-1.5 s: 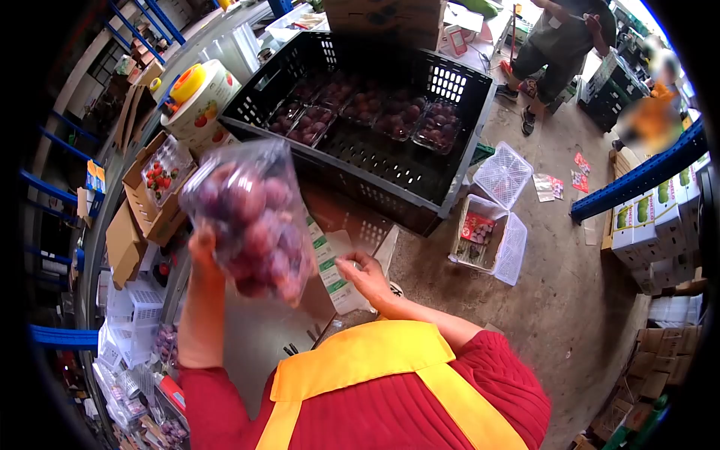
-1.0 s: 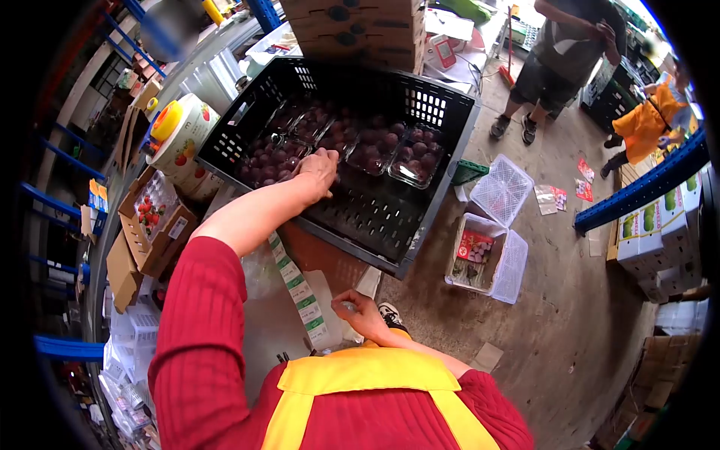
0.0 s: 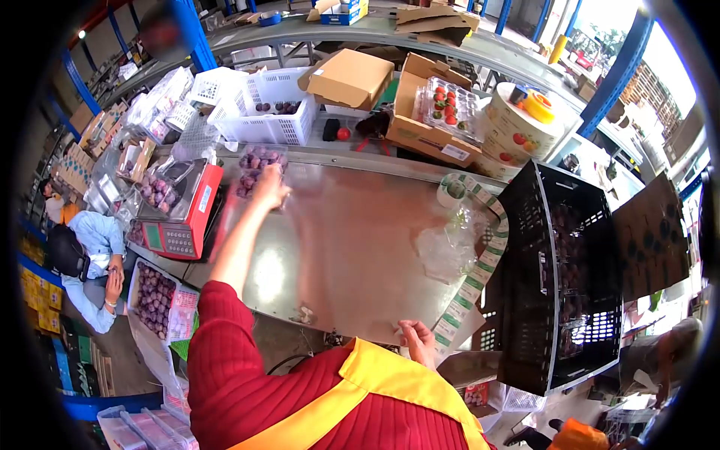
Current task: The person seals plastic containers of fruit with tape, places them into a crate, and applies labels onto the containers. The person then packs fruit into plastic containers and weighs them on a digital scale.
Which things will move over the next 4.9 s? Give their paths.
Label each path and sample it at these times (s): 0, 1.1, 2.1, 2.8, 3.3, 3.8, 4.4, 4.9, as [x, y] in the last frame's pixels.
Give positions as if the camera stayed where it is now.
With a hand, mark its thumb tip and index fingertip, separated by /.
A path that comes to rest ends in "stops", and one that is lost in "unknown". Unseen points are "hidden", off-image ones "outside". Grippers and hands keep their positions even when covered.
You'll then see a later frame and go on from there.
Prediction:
clear plastic container of plums: [258, 187] [333, 272] [332, 276] [338, 284] [345, 322] [363, 316] [375, 322] [404, 306]
small roll of clear tape: hidden hidden hidden [383, 301] [400, 316] [416, 330] [427, 335] [452, 319]
left hand: [288, 188]/[278, 165] [356, 300]/[354, 297] [319, 257]/[319, 247] [305, 277]/[332, 279] [349, 327]/[367, 320] [368, 300]/[380, 296] [386, 336]/[390, 290] [414, 310]/[419, 285]
right hand: [405, 324]/[400, 325] [366, 311]/[361, 297] [353, 287]/[360, 289] [376, 293]/[387, 279] [389, 322]/[372, 310] [415, 313]/[412, 318] [417, 331]/[414, 333] [450, 312]/[454, 309]

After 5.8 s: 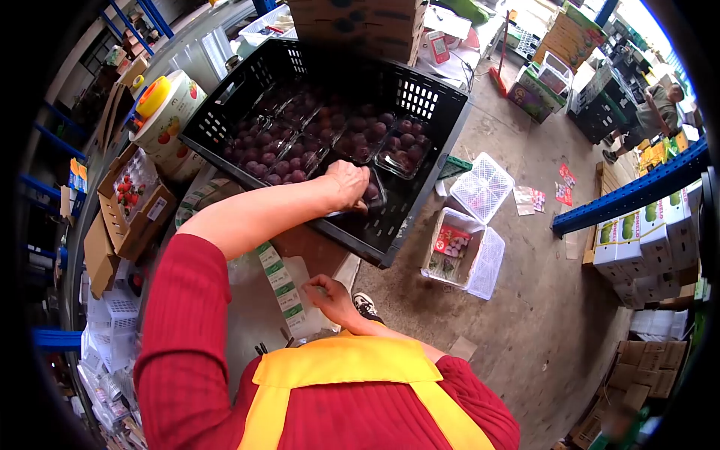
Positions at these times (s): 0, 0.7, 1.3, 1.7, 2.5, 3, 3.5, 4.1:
clear plastic container of plums: [360, 191] [329, 198] hidden hidden hidden hidden hidden hidden
clear plastic container of plums: [143, 350] [143, 350] [143, 350] [145, 348] [195, 346] stops
left hand: [359, 210]/[359, 172] [362, 170]/[371, 145] [169, 288]/[158, 280] [148, 361]/[130, 344] [206, 363]/[184, 361] [211, 373]/[214, 371] [167, 350]/[169, 352] [175, 362]/[177, 362]
right hand: [306, 289]/[307, 288] [329, 284]/[327, 282] [256, 311]/[259, 312] [240, 354]/[244, 354] [203, 354]/[204, 353] [208, 382]/[201, 373] [203, 338]/[211, 330] [207, 353]/[212, 356]

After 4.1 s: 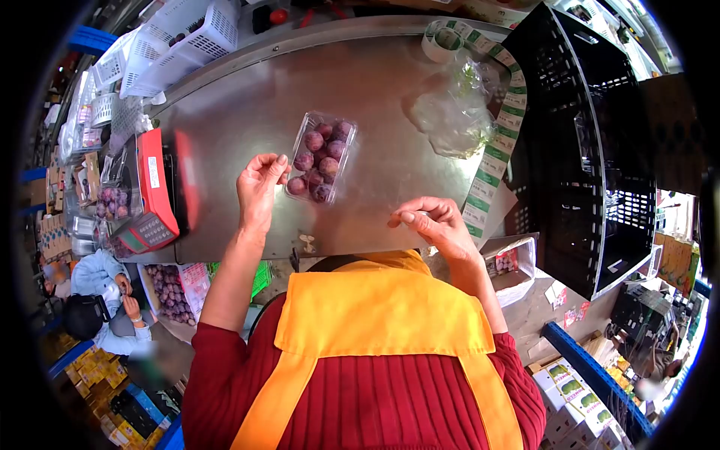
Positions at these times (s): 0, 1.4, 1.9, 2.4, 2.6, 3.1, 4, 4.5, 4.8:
clear plastic container of plums: [321, 157] [297, 193] stops
clear plastic container of plums: [112, 204] [112, 204] [112, 204] [112, 204] [112, 204] [112, 204] [112, 204] [117, 199] [114, 188]
small roll of clear tape: hidden [327, 158] [338, 154] [437, 149] [424, 167] [371, 179] [267, 149] [208, 159] [247, 152]
purple plum: hidden hidden hidden [293, 175] [278, 175] hidden hidden hidden hidden
left hand: [283, 159]/[282, 159] [296, 212]/[265, 173] [240, 186]/[224, 153] [293, 185]/[287, 172] [283, 186]/[276, 169] [149, 115]/[136, 101] [94, 213]/[97, 209] [107, 203]/[109, 203] [104, 193]/[106, 193]
right hand: [408, 215]/[399, 218] [310, 197]/[330, 132] [330, 186]/[346, 129] [418, 168]/[451, 122] [403, 187]/[434, 139] [350, 190]/[386, 143] [258, 158]/[262, 111] [207, 172]/[204, 128] [238, 159]/[247, 111]

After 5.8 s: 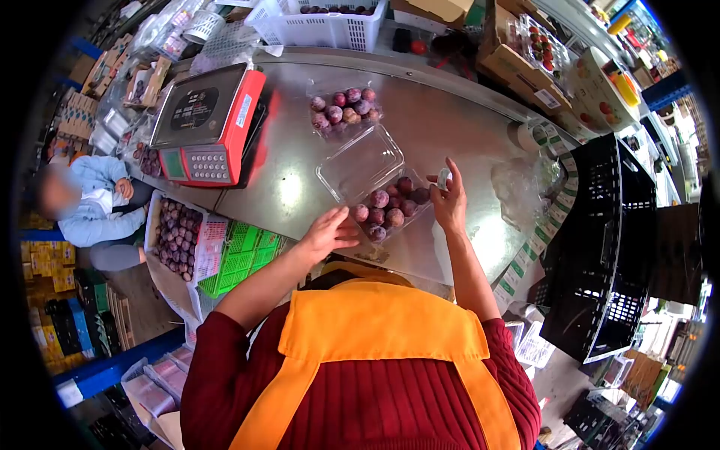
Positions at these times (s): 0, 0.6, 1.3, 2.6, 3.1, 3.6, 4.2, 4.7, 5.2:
clear plastic container of plums: [390, 206] [288, 147] [197, 112] stops
small roll of clear tape: [444, 179] [339, 129] [262, 98] [455, 201] [528, 246] [564, 363] [433, 161] [340, 141] [321, 145]
purple plum: hidden hidden hidden hidden hidden [546, 254] [298, 144] [184, 146] [182, 146]
left hand: [343, 205]/[350, 206] [230, 135]/[244, 141] [145, 141]/[143, 137] [282, 179]/[287, 169] [445, 226]/[457, 226] [539, 264]/[552, 255] [329, 168]/[306, 122] [162, 136]/[194, 135] [193, 157]/[190, 137]
right hand: [435, 187]/[451, 160] [319, 145]/[345, 100] [246, 101]/[278, 74] [435, 200]/[460, 186] [515, 254]/[532, 244] [553, 366]/[568, 379] [430, 173]/[454, 142] [332, 149]/[355, 119] [312, 149]/[335, 122]

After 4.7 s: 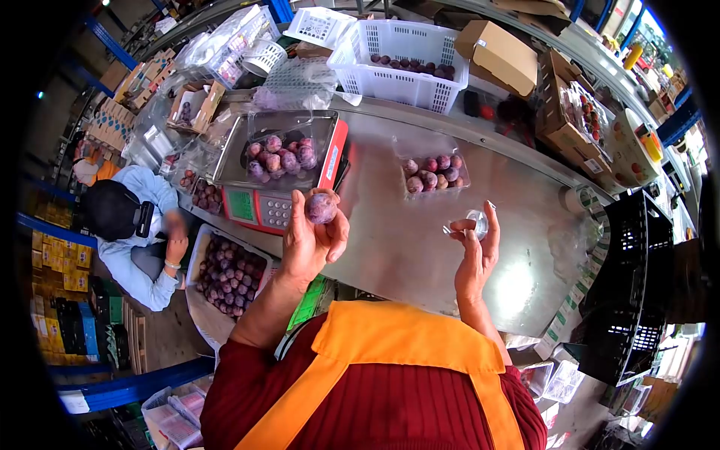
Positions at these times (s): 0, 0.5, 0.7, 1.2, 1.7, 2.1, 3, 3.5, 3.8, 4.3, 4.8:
clear plastic container of plums: [281, 157] [281, 157] [281, 157] [281, 157] [281, 157] [281, 157] [280, 152] [306, 154] [447, 257] [491, 281] [491, 281]
small roll of clear tape: [477, 224] [458, 224] [452, 225] [457, 232] [431, 205] [402, 177] [324, 137] [373, 136] [590, 226] [615, 292] [584, 328]
purple plum: [321, 208] [310, 205] [302, 215] [289, 139] hidden hidden hidden hidden hidden hidden hidden
left hand: [290, 190]/[332, 198] [331, 222]/[316, 195] [319, 240]/[306, 207] [285, 142]/[288, 126] [172, 188]/[174, 180] [217, 133]/[222, 132] [275, 159]/[283, 143] [279, 151]/[274, 141] [426, 245]/[424, 236] [512, 281]/[508, 269] [563, 302]/[562, 302]
right hand: [473, 231]/[488, 204] [453, 228]/[468, 203] [448, 230]/[463, 205] [447, 238]/[466, 215] [424, 208]/[438, 185] [391, 188]/[404, 153] [306, 150]/[331, 113] [346, 161]/[387, 116] [606, 242]/[603, 209] [626, 318]/[628, 278] [564, 350]/[588, 321]

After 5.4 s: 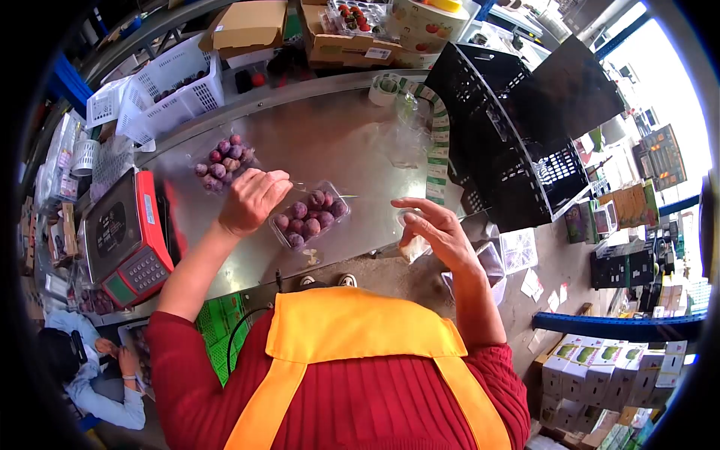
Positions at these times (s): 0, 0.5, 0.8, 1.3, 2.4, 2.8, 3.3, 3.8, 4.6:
clear plastic container of plums: [309, 216] [309, 216] [309, 216] [311, 215] [320, 235] [324, 246] [317, 244] [312, 241] [317, 238]
small roll of clear tape: [409, 218] [365, 243] [362, 247] hidden hidden hidden hidden hidden hidden
left hand: [284, 187]/[286, 183] [285, 173]/[288, 170] [289, 168]/[294, 165] [301, 195]/[310, 192] [297, 227]/[316, 225] [323, 233]/[363, 254] [289, 209]/[321, 205] [297, 222]/[322, 222] [305, 250]/[310, 207]
right hand: [407, 218]/[394, 208] [351, 234]/[358, 233] [348, 237]/[353, 241] [336, 229]/[341, 233] [362, 235]/[369, 229] [354, 243]/[351, 222] [343, 248]/[341, 240] [363, 253]/[362, 249] [353, 231]/[354, 239]

